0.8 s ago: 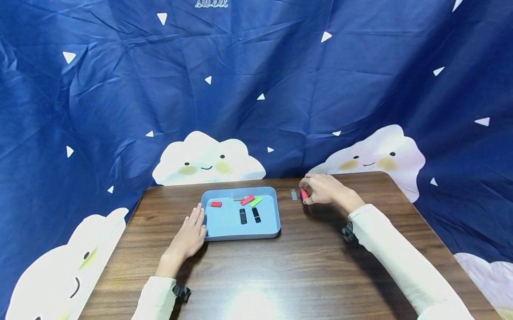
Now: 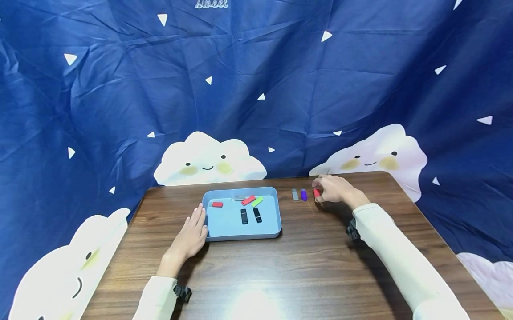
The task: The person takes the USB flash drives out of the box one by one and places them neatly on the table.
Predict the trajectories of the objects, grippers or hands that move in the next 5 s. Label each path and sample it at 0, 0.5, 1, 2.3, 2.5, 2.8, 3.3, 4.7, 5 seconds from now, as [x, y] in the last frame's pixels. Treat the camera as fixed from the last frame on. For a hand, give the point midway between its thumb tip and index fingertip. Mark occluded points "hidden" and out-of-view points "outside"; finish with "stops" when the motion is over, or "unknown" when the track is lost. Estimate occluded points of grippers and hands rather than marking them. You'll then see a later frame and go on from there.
right hand: [320, 193] [318, 194] [316, 194] [300, 192] [292, 193] [278, 194] [263, 194] [247, 201] [246, 203]

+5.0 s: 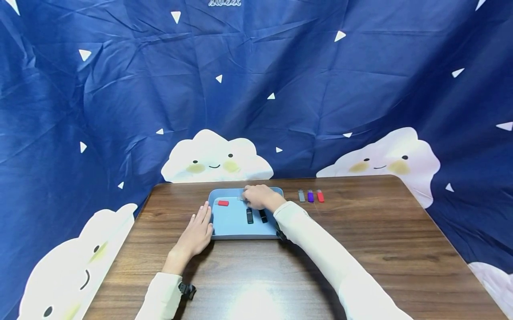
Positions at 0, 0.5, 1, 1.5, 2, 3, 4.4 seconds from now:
gray USB flash drive: [244, 197] [239, 200] [239, 203] [241, 203] [241, 204] [251, 200] [283, 196]
right hand: [252, 203] [245, 203] [244, 205] [245, 207] [246, 207] [255, 204] [284, 199]

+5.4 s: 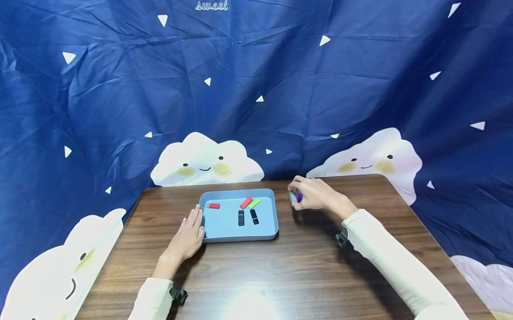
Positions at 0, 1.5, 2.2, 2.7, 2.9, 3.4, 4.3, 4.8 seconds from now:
gray USB flash drive: [294, 196] [317, 198] [323, 197] [324, 195] stops
right hand: [297, 198] [319, 197] [326, 195] [326, 193] [325, 193] [323, 193] [323, 195] [321, 190]

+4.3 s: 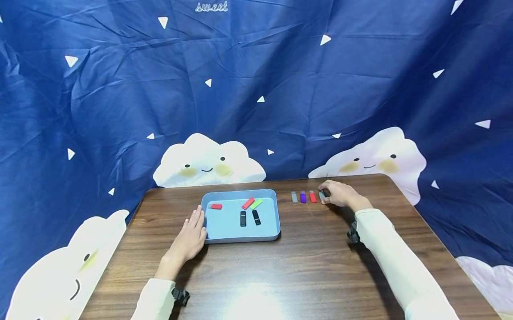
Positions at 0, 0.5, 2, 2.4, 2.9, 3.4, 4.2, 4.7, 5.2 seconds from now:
right hand: [325, 195] [323, 191] [265, 195] [255, 194] [244, 196] [234, 196] [227, 202] [226, 206] [232, 210]

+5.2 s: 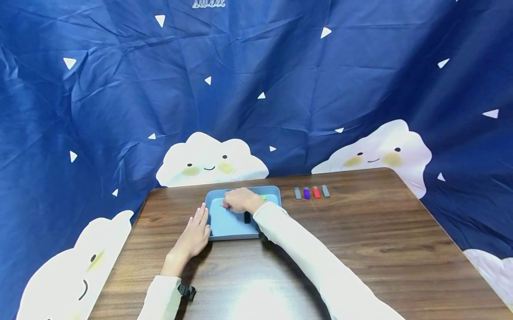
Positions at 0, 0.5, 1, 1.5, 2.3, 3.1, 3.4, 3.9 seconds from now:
red USB flash drive: [226, 206] [228, 207] [230, 209] [231, 209] [234, 207] [238, 203] [241, 200] [246, 199]
right hand: [235, 208] [233, 207] [237, 210] [237, 212] [240, 209] [247, 205] [247, 203] [253, 201]

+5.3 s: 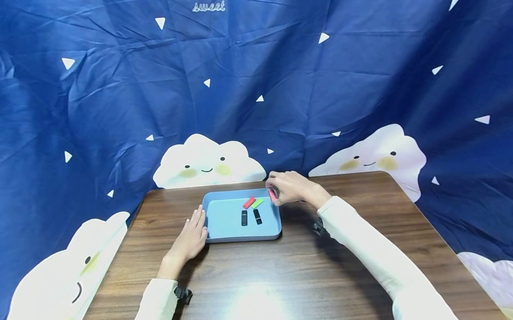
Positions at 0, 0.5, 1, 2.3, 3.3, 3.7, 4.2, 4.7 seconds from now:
red USB flash drive: [273, 195] [287, 194] [300, 192] [329, 192] stops
right hand: [277, 196] [292, 195] [305, 193] [333, 192] stops

